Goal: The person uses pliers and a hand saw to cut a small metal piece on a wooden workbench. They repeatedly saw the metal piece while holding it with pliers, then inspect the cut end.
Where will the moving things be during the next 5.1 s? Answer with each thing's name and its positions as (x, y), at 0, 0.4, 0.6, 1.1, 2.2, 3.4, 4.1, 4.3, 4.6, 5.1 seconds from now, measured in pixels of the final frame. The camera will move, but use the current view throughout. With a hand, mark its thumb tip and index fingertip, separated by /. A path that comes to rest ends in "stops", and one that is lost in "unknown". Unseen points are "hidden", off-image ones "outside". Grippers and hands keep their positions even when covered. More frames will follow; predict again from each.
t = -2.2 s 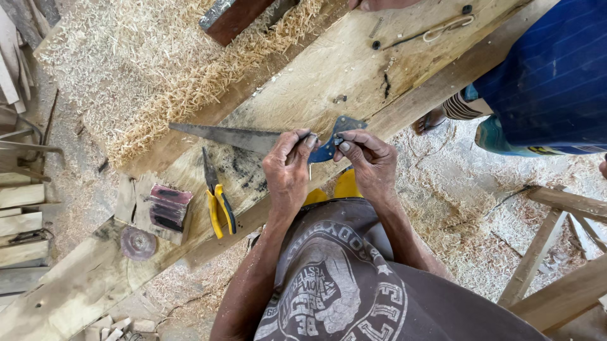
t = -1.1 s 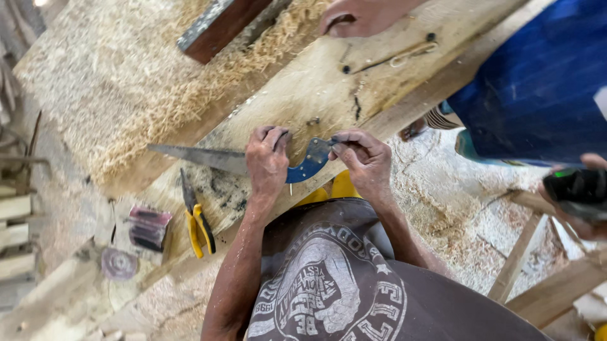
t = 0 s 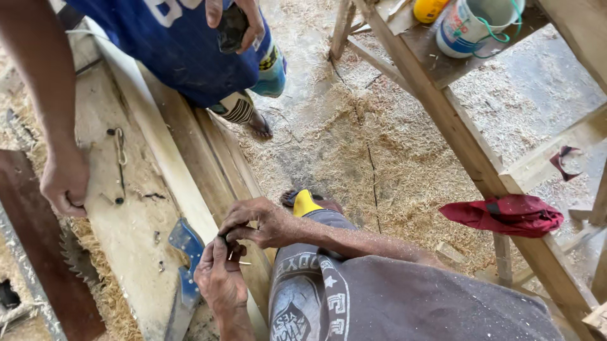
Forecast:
small black cap-like piece: (224, 238) (241, 228) (246, 226) (260, 210) (270, 193) (268, 203) (266, 200) (266, 200) (267, 198) (259, 196)
small dark metal piece: (220, 241) hidden hidden hidden (266, 198) (263, 206) (261, 202) (261, 202) (263, 199) (247, 215)
left hand: (216, 241)/(223, 236) (232, 236)/(238, 235) (233, 235)/(238, 233) (243, 220)/(250, 217) (264, 201)/(267, 199) (260, 207)/(272, 209) (261, 207)/(269, 204) (262, 207)/(269, 204) (258, 198)/(267, 196) (249, 214)/(254, 209)
right hand: (231, 239)/(223, 230) (249, 229)/(244, 222) (251, 229)/(247, 221) (265, 213)/(261, 204) (273, 190)/(272, 194) (271, 201)/(272, 204) (270, 199)/(268, 201) (272, 200)/(266, 200) (270, 194)/(268, 197) (260, 193)/(260, 196)

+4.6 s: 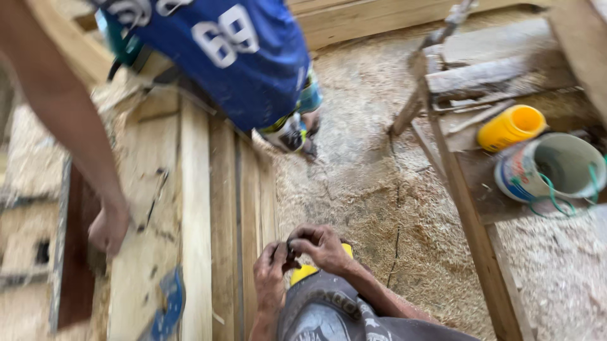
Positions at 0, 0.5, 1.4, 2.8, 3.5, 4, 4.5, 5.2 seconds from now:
small black cap-like piece: (290, 246) (284, 241) (201, 295) (168, 308) (163, 306) (165, 309) (161, 312) (158, 316)
small dark metal piece: (285, 245) (267, 254) hidden (132, 329) (148, 317) (146, 319) stops
left hand: (282, 243)/(290, 243) (269, 254)/(274, 250) (157, 340)/(153, 337) (131, 338)/(131, 328) (147, 327)/(148, 317) (145, 327)/(143, 316) (145, 328)/(144, 318) (147, 330)/(147, 321)
right hand: (294, 244)/(291, 245) (285, 238)/(284, 241) (201, 294)/(201, 295) (171, 307)/(167, 302) (166, 309)/(163, 301) (169, 312)/(166, 305) (167, 314)/(161, 308) (164, 318)/(157, 313)

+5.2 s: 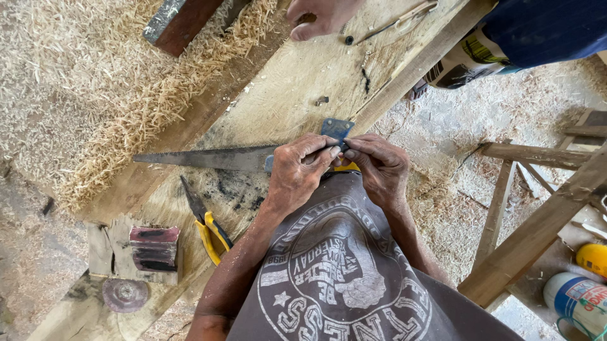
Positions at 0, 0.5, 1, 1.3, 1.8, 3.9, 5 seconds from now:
small dark metal piece: (338, 144) (335, 147) (333, 146) (327, 140) (322, 135) hidden hidden
left hand: (336, 152)/(338, 143) (329, 154)/(333, 147) (330, 152)/(332, 145) (325, 147)/(327, 140) (322, 142)/(325, 132) (348, 112)/(353, 111) unknown
right hand: (349, 154)/(347, 143) (346, 154)/(343, 145) (346, 153)/(345, 144) (359, 147)/(357, 142) (348, 139)/(340, 132) (381, 132)/(374, 125) (374, 136)/(370, 127)

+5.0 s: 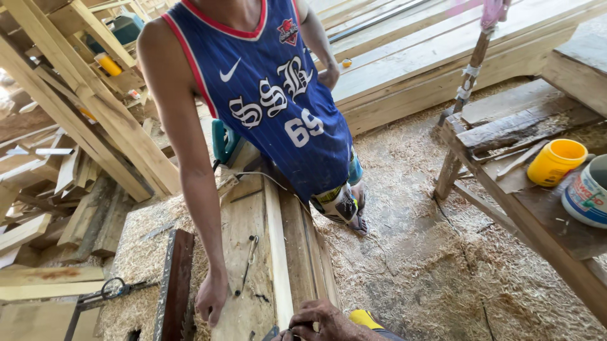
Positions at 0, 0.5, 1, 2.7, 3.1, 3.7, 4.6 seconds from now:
right hand: (296, 330)/(291, 328) outside/(287, 340) outside (296, 340)/(294, 340) (295, 340)/(292, 337) (295, 337)/(292, 333) (273, 334)/(263, 333)

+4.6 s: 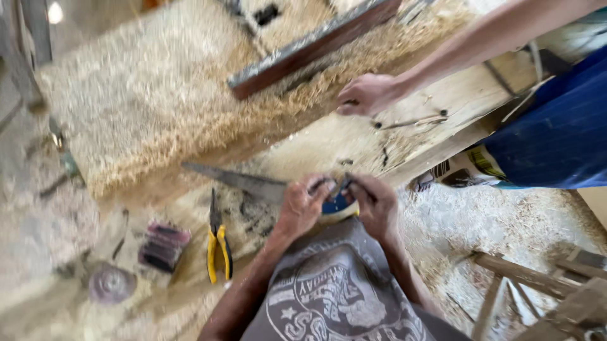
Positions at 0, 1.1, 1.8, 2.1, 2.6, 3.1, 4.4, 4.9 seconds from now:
small black cap-like piece: hidden (330, 155) (327, 171) (328, 174) (325, 174) (323, 173) (326, 172) (329, 175)
small dark metal piece: hidden (305, 169) (313, 170) (315, 170) (317, 172) (318, 172) (318, 176) (322, 177)
left hand: (332, 184)/(331, 179) (304, 173)/(301, 167) (309, 175)/(310, 165) (312, 175)/(314, 166) (315, 180)/(317, 169) (314, 178)/(315, 170) (317, 181)/(317, 173) (322, 179)/(319, 170)
right hand: (355, 186)/(350, 175) (334, 160)/(325, 151) (333, 177)/(327, 165) (333, 178)/(329, 168) (333, 177)/(328, 170) (331, 176)/(326, 171) (328, 179)/(326, 167) (333, 179)/(331, 167)

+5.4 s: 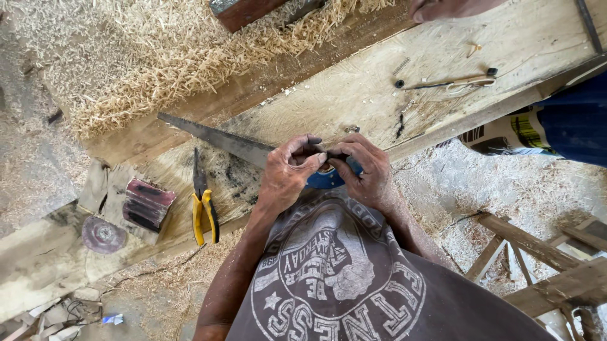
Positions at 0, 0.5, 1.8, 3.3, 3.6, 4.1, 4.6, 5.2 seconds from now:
left hand: (322, 158)/(318, 141) (322, 161)/(319, 140) (317, 155)/(313, 138) (289, 149)/(289, 130) (288, 147)/(286, 128) (289, 144)/(288, 126) stops
right hand: (329, 162)/(332, 150) (332, 165)/(332, 153) (339, 161)/(334, 148) (331, 184)/(332, 174) (331, 182)/(334, 173) (334, 178)/(340, 163) stops

